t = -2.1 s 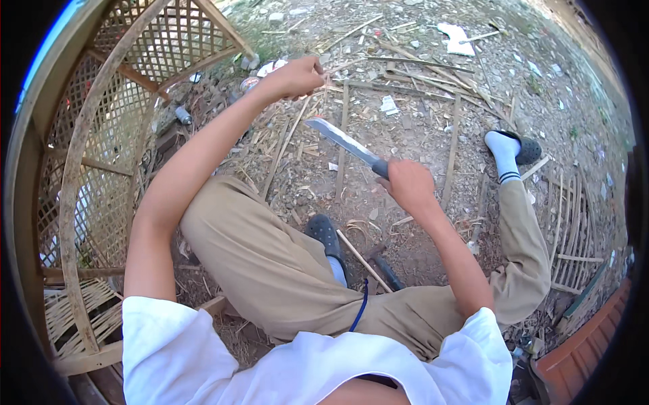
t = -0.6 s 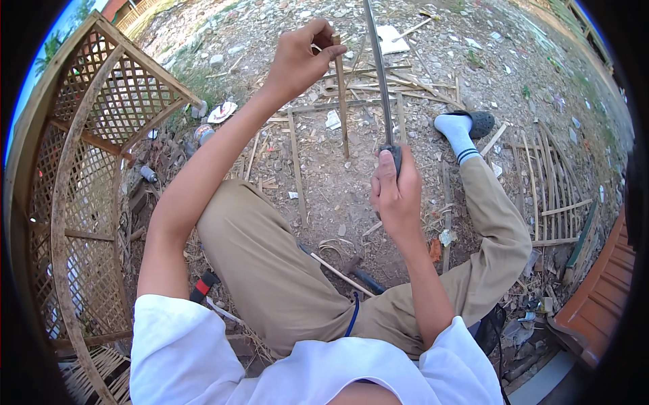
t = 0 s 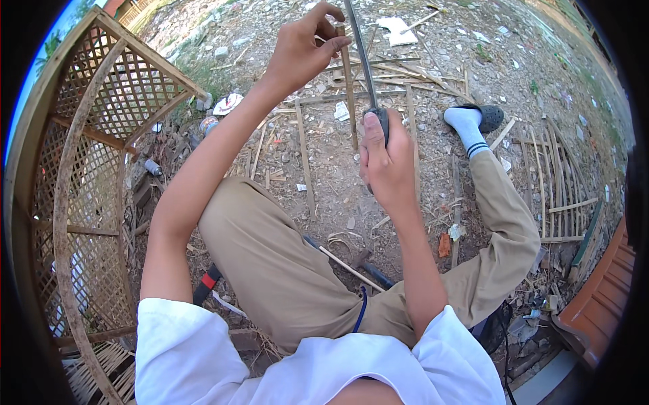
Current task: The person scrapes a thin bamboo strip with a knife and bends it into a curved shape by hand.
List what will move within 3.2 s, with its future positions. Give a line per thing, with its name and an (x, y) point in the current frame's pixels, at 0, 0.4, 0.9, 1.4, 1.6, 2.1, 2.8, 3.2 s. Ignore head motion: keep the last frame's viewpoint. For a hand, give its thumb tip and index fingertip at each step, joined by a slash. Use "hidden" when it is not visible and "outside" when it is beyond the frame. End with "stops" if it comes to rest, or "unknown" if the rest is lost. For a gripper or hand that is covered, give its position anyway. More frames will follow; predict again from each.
long knife with dark handle: (367, 76) (351, 106) (348, 119) (352, 119) (349, 120) (349, 120) (352, 114) (353, 125)
thin bamboo strip: (349, 89) (344, 76) (338, 87) (345, 91) (340, 93) (339, 91) (346, 92) (349, 99)
left hand: (349, 38)/(342, 26) (355, 27)/(344, 34) (349, 11)/(328, 48) (354, 14)/(328, 46) (347, 11)/(323, 44) (344, 14)/(320, 47) (354, 9)/(326, 43) (356, 16)/(327, 48)
right hand: (371, 115)/(367, 131) (354, 143)/(356, 154) (348, 149)/(352, 159) (350, 149)/(355, 159) (348, 149)/(354, 160) (347, 150)/(354, 161) (346, 143)/(354, 155) (349, 149)/(355, 161)

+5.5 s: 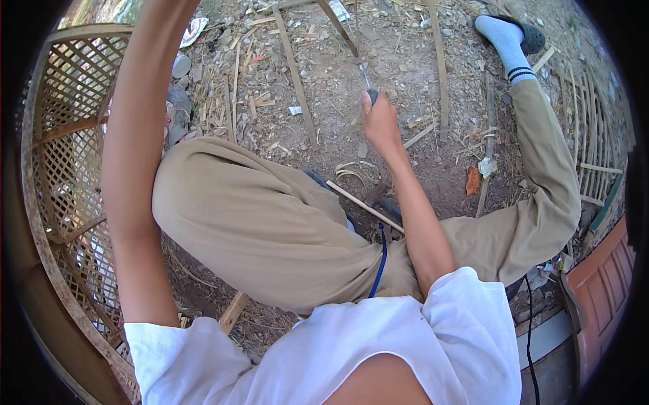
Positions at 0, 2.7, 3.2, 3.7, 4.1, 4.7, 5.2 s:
long knife with dark handle: (363, 69) outside outside (569, 64) (412, 49) (364, 51) (380, 42)
thin bamboo strip: hidden hidden (97, 109) (175, 32) outside outside outside
right hand: (362, 91)/(372, 101) (399, 53)/(406, 49) (526, 5)/(524, 2) (569, 87)/(571, 88) (420, 81)/(430, 97) (375, 95)/(386, 95) (391, 94)/(399, 98)

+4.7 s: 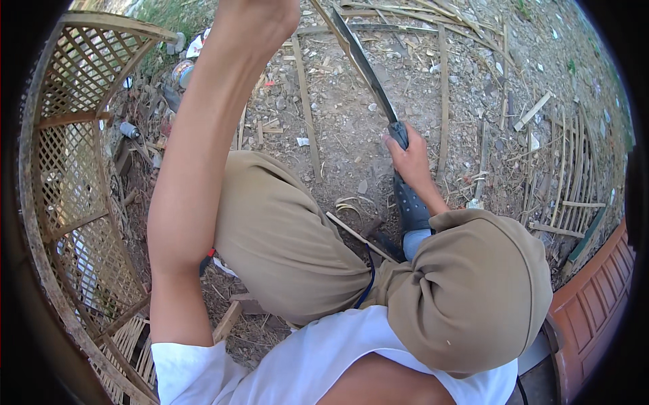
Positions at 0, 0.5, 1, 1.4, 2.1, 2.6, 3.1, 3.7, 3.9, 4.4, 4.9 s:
long knife with dark handle: (379, 93) (395, 86) (398, 87) (367, 100) (336, 91) (334, 88) (338, 90) (328, 91) (325, 113) (325, 102) (319, 104)
thin bamboo strip: (327, 18) outside (241, 11) (272, 29) (298, 45) (273, 61) (265, 71) (259, 70) (257, 71) (255, 71) (249, 73)
right hand: (384, 138)/(394, 138) (398, 138)/(405, 141) (399, 126)/(406, 128) (370, 139)/(376, 139) (345, 141)/(355, 140) (341, 140)/(353, 136) (341, 138)/(351, 134) (335, 147)/(344, 140) (335, 153)/(344, 146) (334, 148)/(343, 140) (330, 147)/(340, 140)

